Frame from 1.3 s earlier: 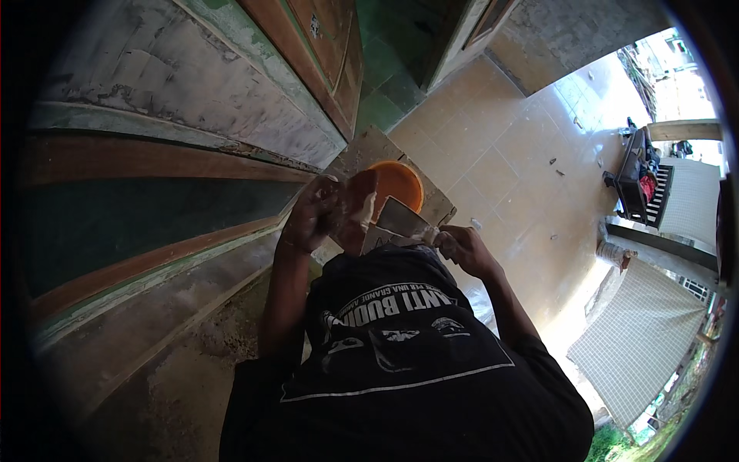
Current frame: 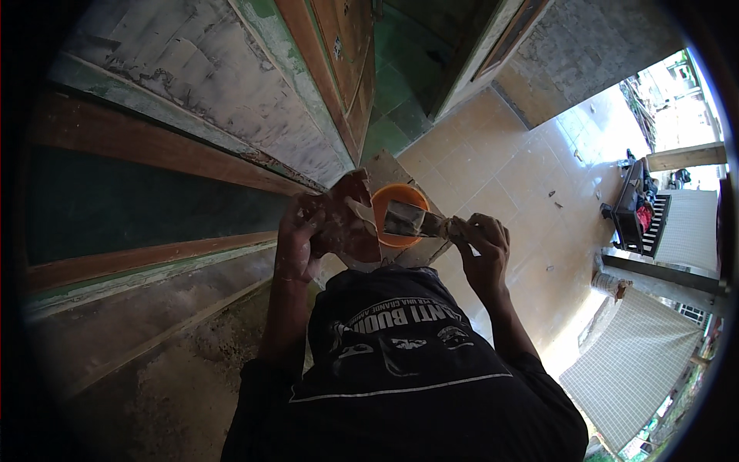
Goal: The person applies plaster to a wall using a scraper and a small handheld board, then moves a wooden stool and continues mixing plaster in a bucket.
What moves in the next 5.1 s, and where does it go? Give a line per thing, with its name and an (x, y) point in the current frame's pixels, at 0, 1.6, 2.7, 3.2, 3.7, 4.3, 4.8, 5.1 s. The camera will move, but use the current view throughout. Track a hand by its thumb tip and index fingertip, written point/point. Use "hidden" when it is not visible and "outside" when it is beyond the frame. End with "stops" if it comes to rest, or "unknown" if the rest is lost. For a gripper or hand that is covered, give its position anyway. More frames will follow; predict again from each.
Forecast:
red plastic plastering board: (346, 219) (343, 205) (393, 184) (341, 180) (341, 184) (366, 239) (337, 209) (387, 242)
metal putty knife: (420, 223) (415, 221) (415, 231) (412, 228) (411, 226) (415, 201) (456, 186) (454, 172)
left hand: (324, 213)/(322, 196) (318, 194)/(316, 180) (366, 213)/(374, 188) (318, 203)/(311, 185) (321, 216)/(312, 202) (329, 228)/(332, 207) (302, 216)/(294, 192) (348, 248)/(341, 223)
right hand: (456, 238)/(461, 220) (444, 242)/(445, 223) (451, 241)/(444, 264) (451, 244)/(433, 264) (450, 242)/(428, 258) (442, 228)/(448, 206) (467, 230)/(459, 214) (472, 235)/(433, 212)

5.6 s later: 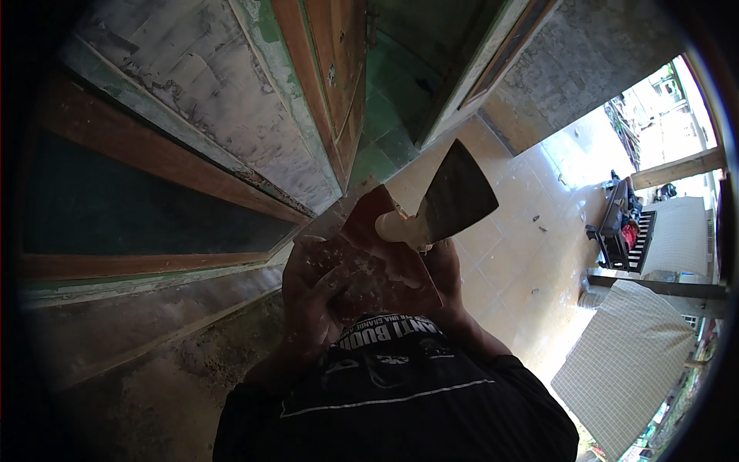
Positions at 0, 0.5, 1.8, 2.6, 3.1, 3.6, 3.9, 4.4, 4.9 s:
red plastic plastering board: (380, 261) (379, 265) (365, 253) (381, 256) (317, 224) (324, 224) (346, 222) (343, 255) (337, 253)
metal putty knife: (445, 208) (436, 226) (411, 178) (401, 189) (425, 204) (413, 247) (404, 237) (403, 212) (391, 229)
left hand: (345, 269)/(334, 244) (344, 268)/(330, 242) (323, 261)/(321, 240) (338, 264)/(341, 242) (285, 244)/(280, 222) (298, 256)/(271, 233) (322, 263)/(315, 246) (309, 263)/(297, 244) (303, 247)/(295, 232)
right hand: (402, 269)/(409, 219) (388, 279)/(402, 229) (390, 259)/(428, 220) (383, 252)/(417, 234) (432, 252)/(442, 237) (454, 276)/(439, 275) (446, 262)/(430, 267) (421, 257)/(423, 246) (418, 252)/(427, 238)

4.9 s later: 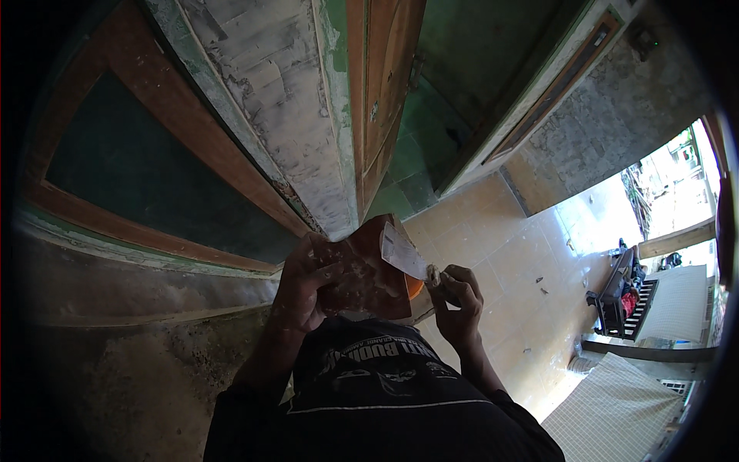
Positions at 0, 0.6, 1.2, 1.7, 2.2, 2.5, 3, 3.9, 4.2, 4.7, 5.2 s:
red plastic plastering board: (366, 273) (352, 243) (385, 292) (367, 287) (354, 257) (364, 262) (380, 290) (356, 257) (375, 267) (359, 265) (374, 279)
metal putty knife: (413, 262) (428, 278) (439, 263) (423, 275) (432, 282) (418, 286) (428, 272) (417, 289) (418, 285) (432, 270) (429, 260)
left hand: (338, 261)/(332, 246) (331, 257)/(316, 236) (360, 290)/(353, 272) (345, 279)/(336, 259) (329, 265)/(318, 245) (344, 275)/(335, 257) (359, 288)/(357, 273) (335, 263)/(324, 243) (350, 286)/(347, 272) (326, 268)/(316, 251) (346, 284)/(338, 270)
right hand: (433, 286)/(443, 275) (464, 304)/(448, 308) (450, 298)/(448, 297) (448, 293)/(452, 287) (460, 310)/(448, 316) (447, 309)/(438, 317) (448, 305)/(446, 305) (450, 312)/(443, 319) (447, 306)/(439, 315) (454, 297)/(447, 304) (451, 289)/(445, 298)

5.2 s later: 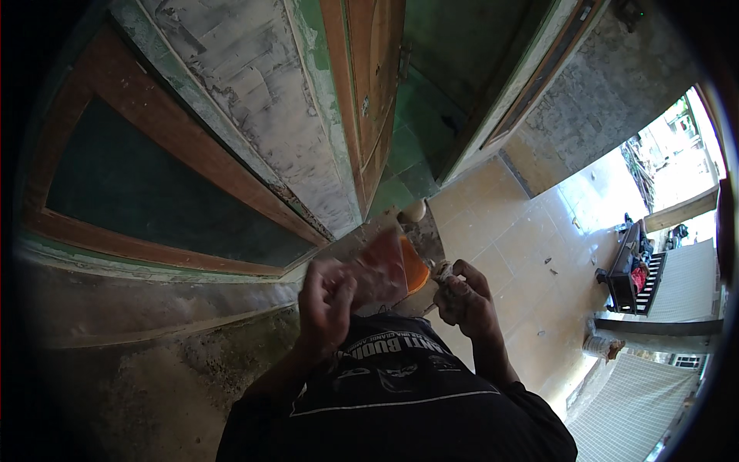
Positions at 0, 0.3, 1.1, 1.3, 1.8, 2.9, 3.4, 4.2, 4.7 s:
red plastic plastering board: (375, 273) (361, 252) (362, 269) (360, 268) (348, 253) (315, 239) (180, 167) hidden hidden
metal putty knife: (431, 249) (414, 268) (417, 254) (416, 257) (412, 263) (415, 242) (396, 222) (415, 193) (423, 192)
left hand: (348, 280)/(339, 267) (341, 268)/(327, 255) (337, 270)/(327, 247) (329, 268)/(316, 244) (314, 260)/(297, 238) (286, 246)/(286, 231) (152, 204)/(145, 174) unknown
right hand: (454, 278)/(449, 287) (441, 289)/(441, 297) (436, 283)/(442, 289) (437, 287)/(438, 291) (425, 288)/(431, 283) (438, 277)/(432, 278) (418, 257)/(411, 256) (432, 224)/(421, 222) (436, 224)/(425, 220)

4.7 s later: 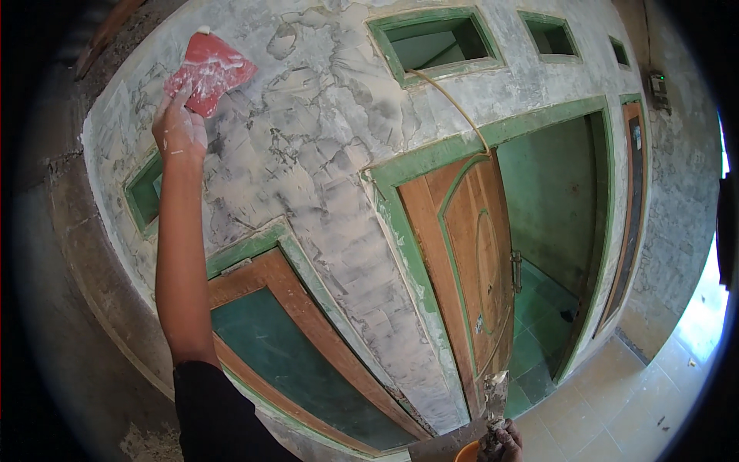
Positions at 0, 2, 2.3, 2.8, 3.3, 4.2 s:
red plastic plastering board: (211, 72) (320, 11) (355, 15) (314, 5) (422, 98) (468, 312)
metal putty knife: (495, 403) (514, 401) (514, 402) (518, 402) (533, 398) (534, 328)
left hand: (189, 83)/(181, 75) (309, 35)/(323, 23) (350, 36)/(347, 40) (336, 37)/(339, 30) (392, 87)/(401, 65) (435, 318)/(444, 306)
right hand: (502, 427)/(495, 424) (519, 427)/(509, 423) (519, 428)/(512, 425) (523, 428)/(516, 425) (537, 422)/(529, 418) (551, 369)/(538, 373)

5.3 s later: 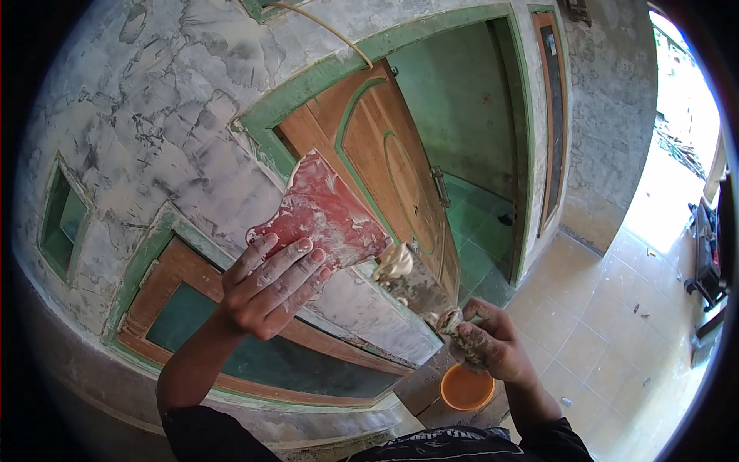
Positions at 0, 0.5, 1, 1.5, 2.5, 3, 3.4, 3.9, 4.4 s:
red plastic plastering board: (320, 219) (321, 242) (352, 279) (362, 314) (359, 320) (343, 294) (371, 326) (350, 292) (390, 339)
metal putty knife: (424, 295) (437, 276) (420, 278) (438, 283) (420, 321) (420, 336) (438, 321) (431, 342) (448, 322)
left hand: (308, 283)/(319, 270) (297, 265)/(297, 252) (328, 288)/(326, 274) (337, 307)/(339, 286) (333, 311)/(338, 291) (321, 297)/(320, 274) (346, 319)/(353, 300) (325, 296)/(325, 278) (365, 351)/(361, 340)
right hand: (467, 322)/(467, 331) (470, 306)/(469, 315) (455, 313)/(455, 323) (450, 321)/(455, 319) (453, 344)/(460, 334) (455, 359)/(456, 362) (450, 349)/(460, 341) (462, 368)/(463, 366) (475, 354)/(470, 358)

